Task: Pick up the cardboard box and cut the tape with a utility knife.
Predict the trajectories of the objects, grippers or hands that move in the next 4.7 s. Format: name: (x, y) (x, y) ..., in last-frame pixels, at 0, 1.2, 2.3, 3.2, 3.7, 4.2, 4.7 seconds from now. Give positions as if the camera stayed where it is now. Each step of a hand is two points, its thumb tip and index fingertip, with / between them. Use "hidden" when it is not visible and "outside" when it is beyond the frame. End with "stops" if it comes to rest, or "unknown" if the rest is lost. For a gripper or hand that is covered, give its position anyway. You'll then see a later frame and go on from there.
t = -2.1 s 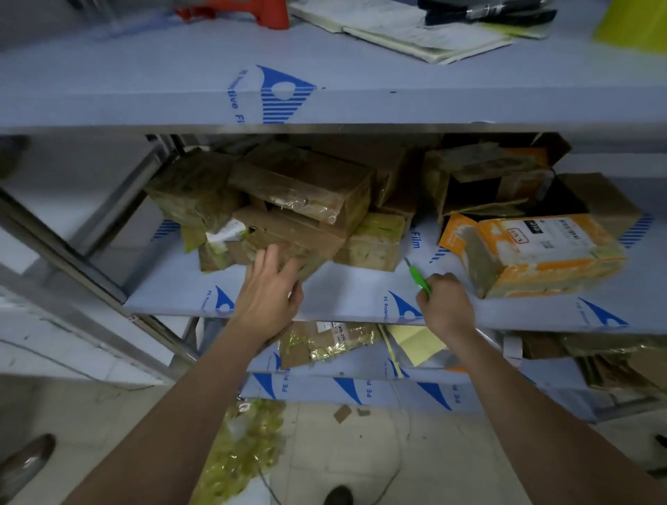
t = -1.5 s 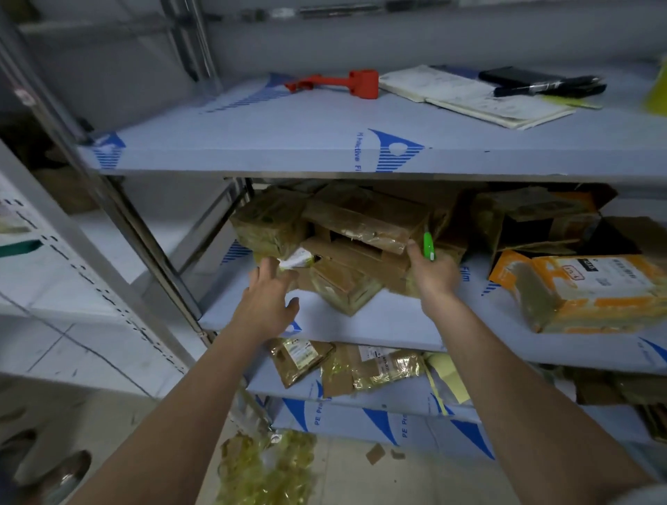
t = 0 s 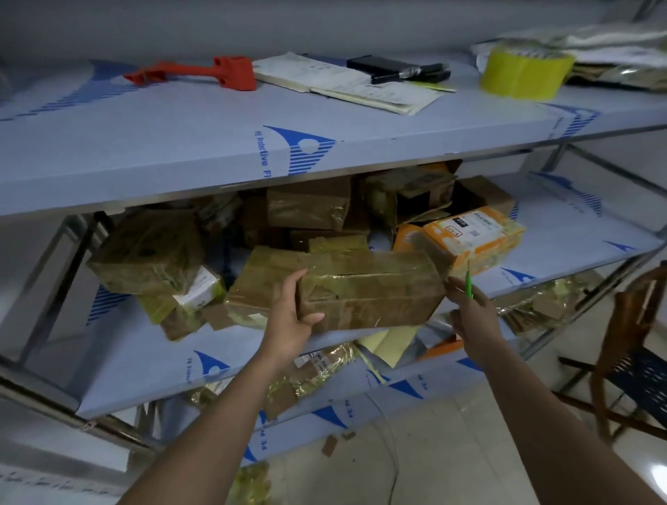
long taped brown cardboard box: (370, 291) (352, 320) (354, 321) (353, 322) (349, 321) (348, 321) (344, 317)
green utility knife: (469, 284) (424, 313) (332, 275) (324, 280) (329, 280) (348, 289) (412, 312)
left hand: (321, 313)/(307, 269) (317, 302)/(285, 290) (309, 296)/(278, 282) (306, 299)/(281, 289) stops
right hand: (449, 293)/(446, 281) (400, 320)/(425, 327) (316, 273)/(312, 266) (312, 283)/(304, 278) (317, 284)/(311, 281) (336, 294)/(330, 293) (397, 318)/(392, 317)

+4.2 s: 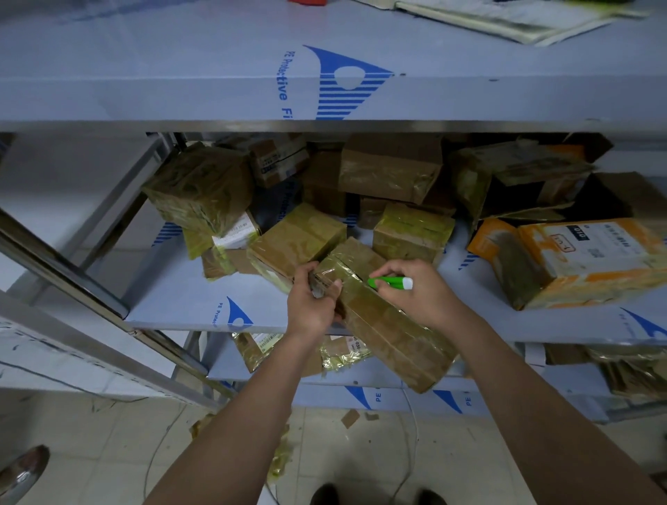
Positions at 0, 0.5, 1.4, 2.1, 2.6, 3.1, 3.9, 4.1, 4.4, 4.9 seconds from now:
long taped brown cardboard box: (386, 315) (384, 310) (395, 294) (405, 292) (420, 293) stops
green utility knife: (391, 282) (463, 335) (481, 312) (587, 362) (542, 335) (535, 327) (539, 350) (540, 357) (540, 367) (547, 371)
left hand: (337, 279)/(319, 262) (339, 276)/(317, 260) (423, 324)/(413, 277) (436, 315)/(420, 272) (453, 323)/(450, 282) (451, 317)/(450, 282) (450, 321)/(449, 286) stops
right hand: (375, 283)/(368, 280) (441, 335)/(434, 332) (459, 314)/(454, 308) (569, 346)/(563, 337) (527, 317)/(525, 312) (523, 308)/(515, 302) (519, 333)/(518, 334) (517, 338)/(518, 340) (516, 347)/(516, 345) (525, 349)/(527, 349)

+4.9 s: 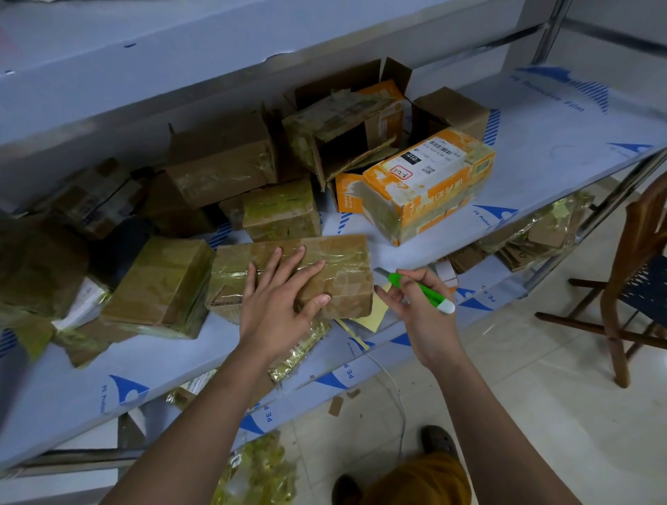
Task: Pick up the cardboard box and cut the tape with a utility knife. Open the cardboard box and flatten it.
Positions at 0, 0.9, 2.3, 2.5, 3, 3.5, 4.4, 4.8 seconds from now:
long taped brown cardboard box: (291, 279) (288, 279) (287, 270) (285, 264) (314, 258) (352, 266) (254, 301) (250, 309)
green utility knife: (420, 292) (404, 279) (402, 283) (397, 264) (392, 276) (457, 268) (355, 250) (341, 267)
left hand: (325, 291)/(321, 257) (323, 289)/(319, 255) (310, 276)/(273, 229) (298, 260)/(261, 236) (304, 235)/(278, 267) (343, 263)/(315, 259) (195, 286)/(161, 301) (238, 287)/(222, 263)
right hand: (399, 281)/(397, 281) (388, 268)/(384, 268) (395, 268)/(394, 265) (388, 250)/(387, 247) (380, 258)/(380, 254) (456, 249)/(455, 248) (346, 239)/(345, 239) (329, 254)/(330, 253)

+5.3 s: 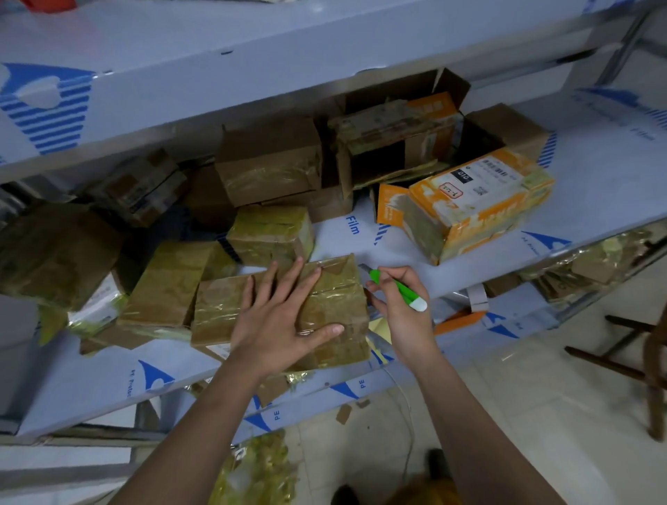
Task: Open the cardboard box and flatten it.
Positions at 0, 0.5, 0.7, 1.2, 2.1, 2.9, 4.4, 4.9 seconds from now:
long taped brown cardboard box: (283, 315) (283, 315) (283, 316) (284, 314) (282, 317) (282, 318) (290, 324) (299, 316)
green utility knife: (398, 288) (391, 282) (394, 284) (409, 299) (432, 295) (386, 260) (386, 260) hidden
left hand: (339, 323)/(318, 262) (334, 320)/(318, 263) (334, 322)/(316, 263) (335, 320)/(317, 262) (332, 319)/(315, 262) (296, 297)/(285, 261) (246, 309)/(228, 281) (253, 314)/(233, 300)
right hand: (381, 275)/(376, 276) (377, 269)/(371, 271) (378, 274)/(373, 276) (386, 290)/(385, 295) (416, 283)/(421, 281) (323, 297)/(327, 256) (325, 292)/(326, 257) (285, 296)/(292, 263)

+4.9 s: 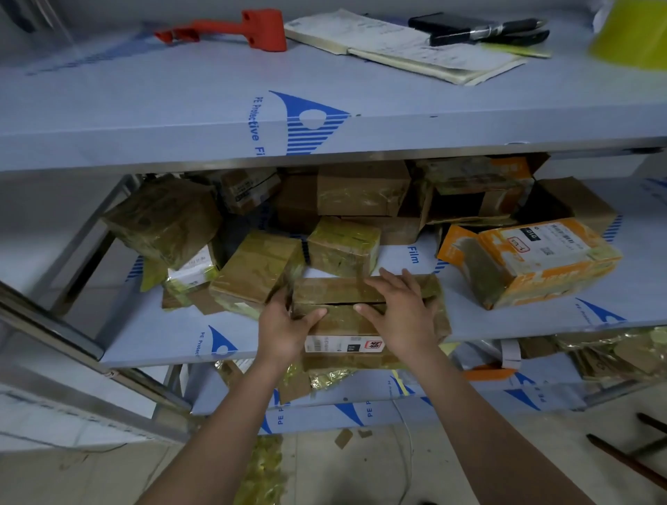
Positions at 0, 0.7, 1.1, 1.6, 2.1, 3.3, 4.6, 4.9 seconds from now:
long taped brown cardboard box: (365, 321) (369, 322) (364, 322) (368, 304) (365, 313) (375, 308) (374, 327) (382, 327)
left hand: (326, 309)/(311, 292) (311, 308)/(311, 294) (308, 308)/(311, 294) (309, 291)/(301, 275) (303, 315)/(294, 290) (351, 272)/(354, 284) (360, 291)/(358, 308) (358, 288)/(353, 300)
right hand: (358, 301)/(366, 274) (339, 284)/(338, 280) (361, 267)/(361, 260) (422, 251)/(415, 264) (419, 289)/(408, 289) (430, 295)/(456, 265) (413, 327)/(449, 307) (458, 347)/(475, 283)

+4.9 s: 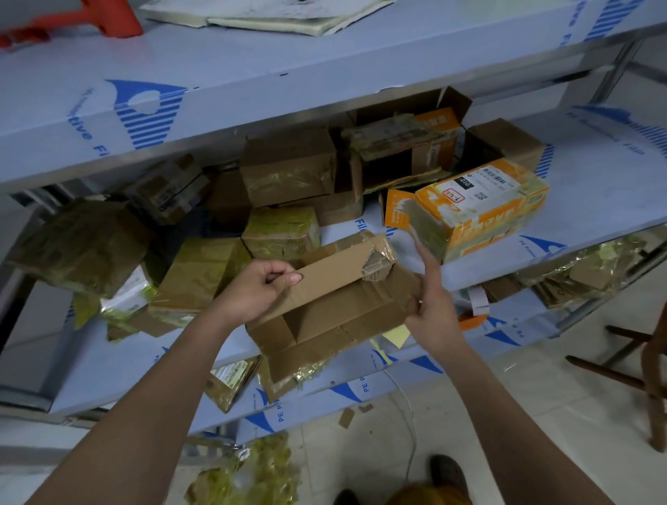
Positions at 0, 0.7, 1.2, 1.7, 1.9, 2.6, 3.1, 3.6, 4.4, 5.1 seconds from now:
long taped brown cardboard box: (331, 307) (311, 286) (308, 291) (308, 305) (308, 311) (301, 341) (297, 348) (299, 364) (309, 334) (407, 330)
left hand: (298, 274)/(297, 287) (281, 301)/(221, 286) (230, 327)/(227, 294) (223, 287)/(232, 321) (261, 304)/(252, 317) (252, 328)/(251, 326) (239, 332)/(245, 330) (220, 356)/(238, 325) (229, 331)/(241, 312) (260, 296)/(281, 271)
right hand: (410, 309)/(412, 243) (394, 301)/(365, 236) (400, 299)/(369, 241) (391, 282)/(394, 276) (375, 305)/(382, 276) (366, 340)/(359, 297) (387, 331)/(372, 280) (398, 394)/(353, 336) (417, 332)/(422, 316) (473, 374)/(457, 324)

